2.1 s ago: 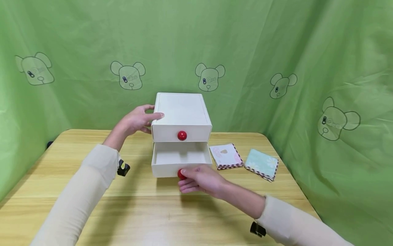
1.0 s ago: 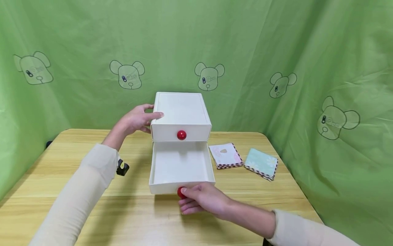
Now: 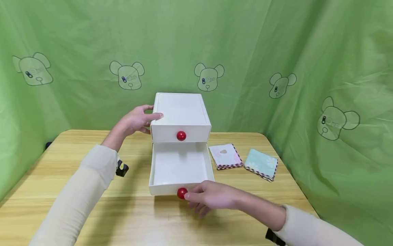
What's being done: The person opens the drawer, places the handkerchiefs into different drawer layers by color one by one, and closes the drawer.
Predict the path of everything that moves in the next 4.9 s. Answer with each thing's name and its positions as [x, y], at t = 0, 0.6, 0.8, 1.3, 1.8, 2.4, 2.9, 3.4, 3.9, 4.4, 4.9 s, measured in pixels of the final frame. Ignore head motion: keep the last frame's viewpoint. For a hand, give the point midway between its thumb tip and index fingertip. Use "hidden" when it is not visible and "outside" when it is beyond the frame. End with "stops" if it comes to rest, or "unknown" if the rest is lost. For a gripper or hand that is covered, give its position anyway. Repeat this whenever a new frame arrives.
right hand: [196, 199] [212, 174] [219, 155] [244, 128] [267, 129] [282, 143] unknown

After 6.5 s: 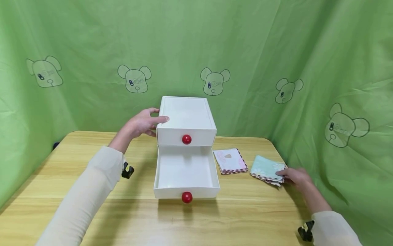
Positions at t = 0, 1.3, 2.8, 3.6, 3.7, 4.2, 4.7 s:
mint green folded handkerchief: [268, 170] [262, 160] [233, 151] [211, 155] [209, 156] [200, 159] [193, 162]
right hand: [286, 174] [281, 152] [253, 138] [230, 143] [227, 143] [218, 147] [209, 152]

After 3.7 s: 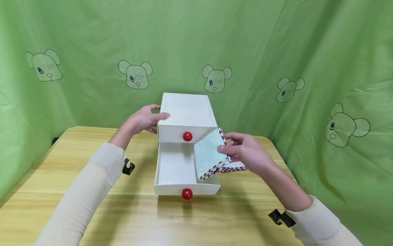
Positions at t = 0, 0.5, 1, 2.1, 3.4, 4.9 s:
mint green folded handkerchief: [211, 154] [202, 157] [194, 159] [186, 163] [186, 164] [191, 166]
right hand: [228, 142] [219, 145] [210, 150] [205, 155] [207, 155] [211, 153]

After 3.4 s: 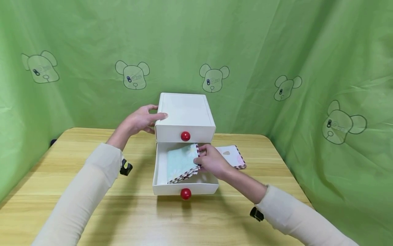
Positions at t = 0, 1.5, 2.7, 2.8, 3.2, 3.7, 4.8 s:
right hand: [205, 154] [209, 153] [196, 188] [196, 193] [199, 203] [197, 200] [193, 191]

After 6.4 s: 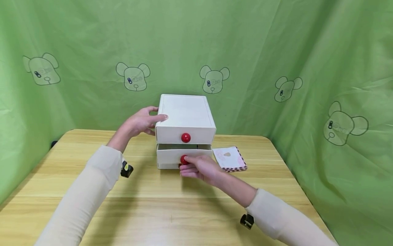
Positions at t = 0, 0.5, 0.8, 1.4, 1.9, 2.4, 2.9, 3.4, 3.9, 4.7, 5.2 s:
white drawer with red knob: [174, 166] [174, 166] [174, 166] [174, 166] [174, 166] [174, 166] [174, 166] [179, 163] [179, 163] [179, 165] [180, 171]
right hand: [193, 159] [193, 154] [192, 153] [192, 152] [194, 159] [196, 166] [190, 164] [190, 166] [190, 166] [190, 167] [190, 175]

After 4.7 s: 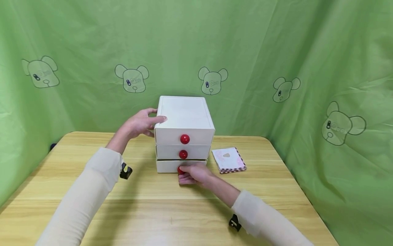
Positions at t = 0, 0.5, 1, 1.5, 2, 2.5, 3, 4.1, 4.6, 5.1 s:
white drawer with red knob: [177, 166] [179, 172] [180, 180] [179, 180] [178, 181] [179, 190] [180, 199] stops
right hand: [189, 168] [189, 176] [191, 184] [190, 185] [189, 187] [190, 195] [190, 207] [192, 212] [206, 199] [222, 162]

